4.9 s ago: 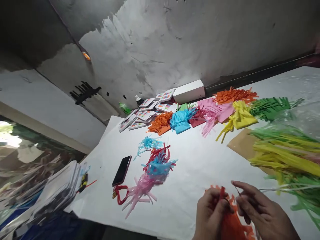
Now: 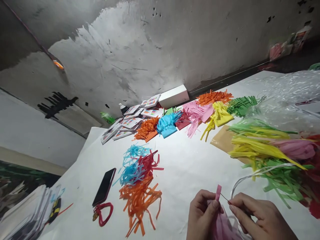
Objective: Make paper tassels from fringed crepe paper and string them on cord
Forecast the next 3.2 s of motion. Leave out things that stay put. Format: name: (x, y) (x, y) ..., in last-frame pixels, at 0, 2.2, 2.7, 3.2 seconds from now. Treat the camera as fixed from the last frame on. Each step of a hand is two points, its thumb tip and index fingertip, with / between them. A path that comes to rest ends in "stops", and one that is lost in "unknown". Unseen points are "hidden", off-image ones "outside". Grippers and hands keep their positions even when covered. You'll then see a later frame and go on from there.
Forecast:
pink paper tassel: (223, 223) (216, 219) stops
dark red paper tassel: (149, 162) (200, 212) (203, 213) (204, 211)
metal needle: (225, 197) hidden hidden (210, 194)
left hand: (219, 201)/(217, 202) (202, 191)/(198, 194) (203, 192)/(199, 196) (205, 195)/(203, 198)

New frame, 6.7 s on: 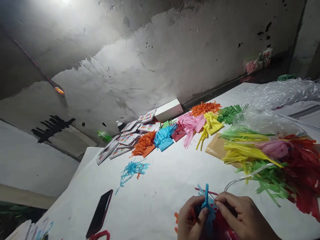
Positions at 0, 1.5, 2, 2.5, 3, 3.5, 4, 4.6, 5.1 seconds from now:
orange paper tassel: (177, 222) hidden (173, 204) (196, 223) (193, 226) (199, 238) (201, 238) (200, 236) (232, 180)
pink paper tassel: hidden hidden (241, 220) (251, 188) stops
dark red paper tassel: (223, 227) hidden (219, 214) (228, 165) (228, 165) (228, 165) (228, 165) (228, 165) (232, 167)
blue paper tassel: (207, 208) (204, 187) (215, 196) (232, 156) stops
white cord: (242, 178) (241, 177) (190, 179) (213, 183) (218, 183) (218, 184) (218, 183) (219, 183) (182, 178)
metal needle: (213, 197) hidden (161, 181) (198, 201) (199, 198) (201, 195) (200, 201) (199, 208) (125, 197)
right hand: (215, 203)/(215, 214) (204, 198)/(206, 201) (228, 176)/(226, 183) (209, 205)/(200, 193) (201, 208)/(194, 208) (204, 202)/(203, 205) (204, 208)/(206, 216) (203, 206)/(205, 217) (243, 160)/(237, 165)

